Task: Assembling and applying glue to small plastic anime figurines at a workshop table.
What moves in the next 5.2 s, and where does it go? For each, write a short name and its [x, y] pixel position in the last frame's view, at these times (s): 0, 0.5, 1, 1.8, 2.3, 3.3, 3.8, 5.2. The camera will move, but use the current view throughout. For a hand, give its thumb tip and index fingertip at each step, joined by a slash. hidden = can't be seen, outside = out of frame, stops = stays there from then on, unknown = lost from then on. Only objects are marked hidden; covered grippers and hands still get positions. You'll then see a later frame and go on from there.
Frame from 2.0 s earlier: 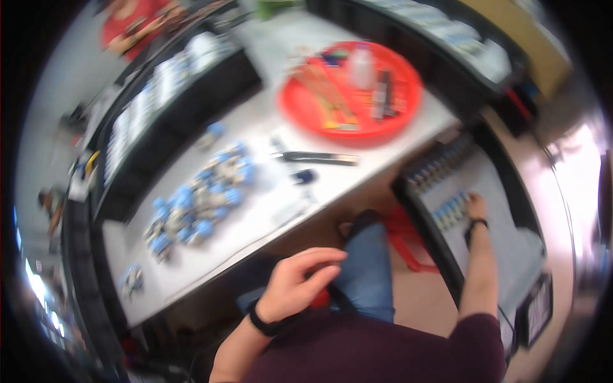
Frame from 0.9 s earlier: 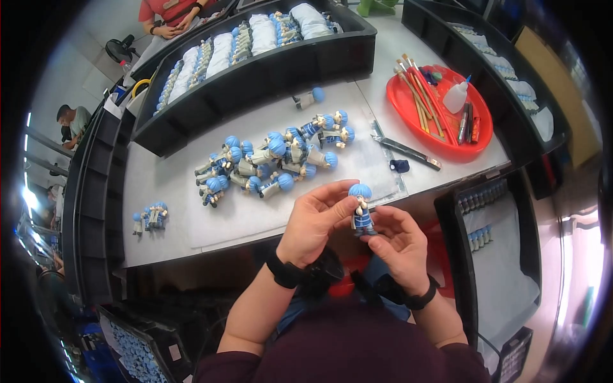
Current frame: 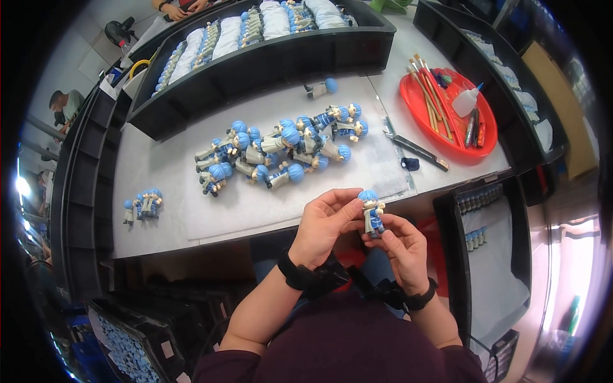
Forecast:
blue-haired figurine: [372, 213] [386, 231] [507, 206] [489, 230] stops
blue-haired figurine: [280, 141] [280, 141] [262, 125] [408, 199] [407, 212] [513, 213] [487, 219] [493, 231]
blue-haired figurine: [324, 118] [324, 118] [324, 118] [324, 118] [324, 118] [316, 90] [382, 161] [398, 218]
left hand: [357, 203]/[363, 192] [381, 224]/[395, 211] [259, 135]/[264, 113] [388, 192]/[391, 174] [394, 207]/[398, 188] [316, 95]/[322, 82] [398, 168]/[383, 137] [385, 204]/[393, 199]
right hand: [386, 233]/[378, 217] [400, 233]/[385, 220] [503, 212]/[506, 208] [499, 228]/[503, 228] [438, 223]/[432, 217] [507, 220]/[510, 218] [488, 221]/[491, 219] [413, 232]/[407, 217]

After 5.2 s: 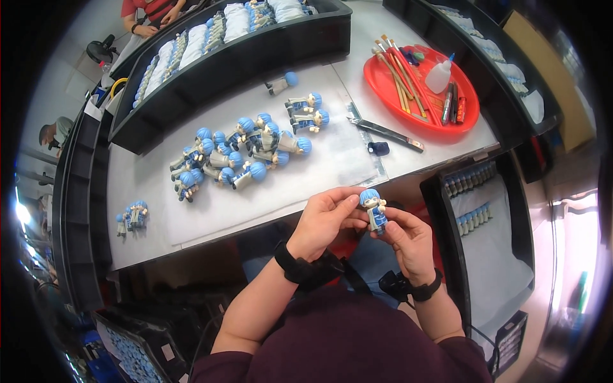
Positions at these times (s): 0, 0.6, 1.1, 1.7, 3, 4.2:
blue-haired figurine: [374, 211] [377, 211] [377, 213] [393, 229] [491, 216] [489, 212]
blue-haired figurine: [293, 145] [293, 145] [293, 145] [293, 145] [397, 188] [390, 197]
left hand: [356, 198]/[367, 191] [364, 204]/[373, 192] [364, 205]/[375, 194] [382, 232]/[394, 214] [380, 178]/[385, 167] [372, 196]/[378, 179]
right hand: [388, 225]/[382, 209] [392, 223]/[384, 210] [392, 224]/[384, 212] [407, 232]/[389, 225] [494, 217]/[497, 216] [415, 203]/[397, 196]

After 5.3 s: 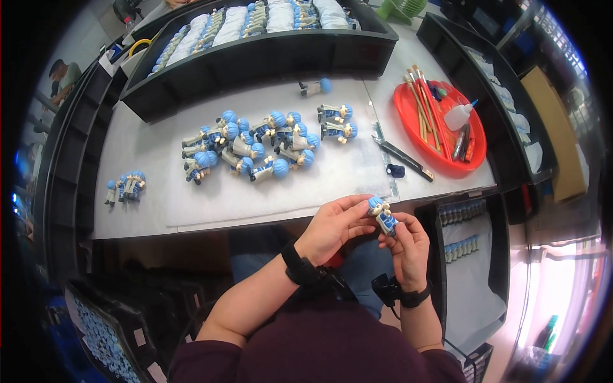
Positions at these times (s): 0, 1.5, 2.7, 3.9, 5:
blue-haired figurine: [383, 215] [385, 229] [383, 226] [485, 222] [485, 233]
blue-haired figurine: [335, 112] [335, 112] [335, 112] [325, 81] [417, 190]
left hand: [363, 203]/[374, 200] [370, 227]/[375, 216] [365, 211]/[375, 207] [318, 86]/[329, 75] [406, 185]/[404, 167]
right hand: [400, 224]/[393, 215] [402, 232]/[401, 215] [404, 230]/[395, 226] [485, 231]/[489, 226] [483, 230]/[483, 225]

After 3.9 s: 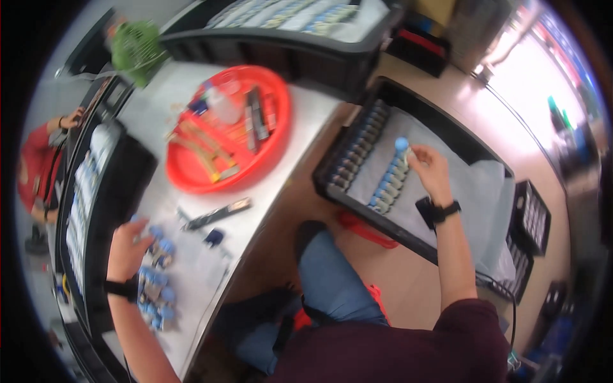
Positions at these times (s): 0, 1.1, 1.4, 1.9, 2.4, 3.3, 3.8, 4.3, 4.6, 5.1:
blue-haired figurine: [404, 151] [417, 157] stops
blue-haired figurine: [147, 235] [255, 275] [272, 289] [320, 282] [426, 141] [423, 152] [421, 158] stops
blue-haired figurine: [143, 245] [143, 245] [143, 245] [143, 245] [133, 217] [266, 262] [291, 278] [304, 278] [305, 279] [251, 282]
left hand: [149, 241]/[147, 221] [245, 280]/[237, 255] [262, 289]/[252, 262] [270, 289]/[267, 257] [134, 223]/[128, 208] [256, 267]/[247, 234] [275, 287]/[275, 255] [289, 285]/[290, 256] [282, 284]/[288, 260] [239, 298]/[239, 272]
right hand: [411, 162]/[412, 151] [406, 167]/[403, 160] [316, 263]/[305, 264] [325, 268]/[305, 272] [428, 148]/[429, 142] [419, 144]/[417, 138] [312, 271]/[296, 278] [321, 272]/[304, 279] [321, 269]/[306, 277] [302, 170]/[299, 154]

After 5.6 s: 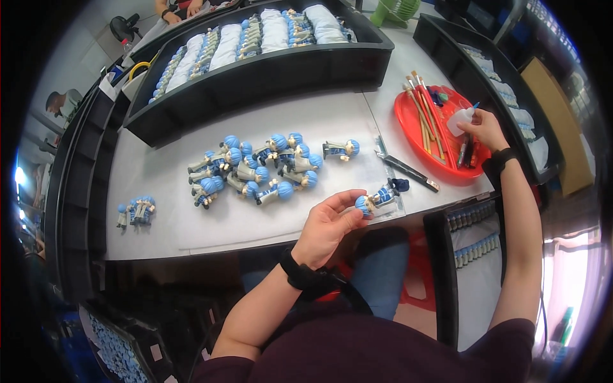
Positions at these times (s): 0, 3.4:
glue bottle with blue nozzle: [461, 122] [421, 230]
right hand: [461, 124]/[464, 116] [430, 242]/[427, 220]

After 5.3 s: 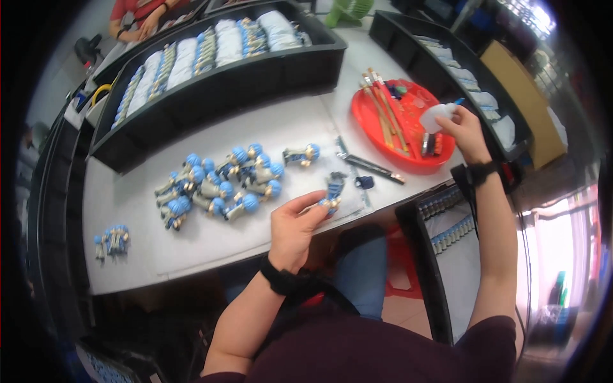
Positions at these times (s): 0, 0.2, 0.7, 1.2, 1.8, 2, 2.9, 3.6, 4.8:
blue-haired figurine: [332, 193] [323, 193] [327, 196] [331, 196] [335, 195] [336, 194] [335, 194] [335, 193] [339, 211]
glue bottle with blue nozzle: [438, 117] [423, 105] stops
red-handled paintbrush: [393, 109] [393, 109] [393, 109] [383, 100] [410, 191] [403, 233] [379, 257] [389, 252] [391, 108]
left hand: [324, 207]/[326, 195] [316, 206]/[317, 195] [320, 209]/[315, 189] [322, 211]/[315, 188] [326, 207]/[319, 188] [328, 208]/[320, 190] [330, 208]/[322, 188] [327, 206]/[320, 189] [315, 202]/[326, 197]
right hand: [439, 118]/[440, 111] [422, 108]/[427, 104] [425, 100]/[437, 94] [385, 103]/[384, 100] [406, 192]/[399, 171] [379, 235]/[381, 222] [355, 255]/[354, 243] [363, 247]/[363, 241] [395, 118]/[377, 106]

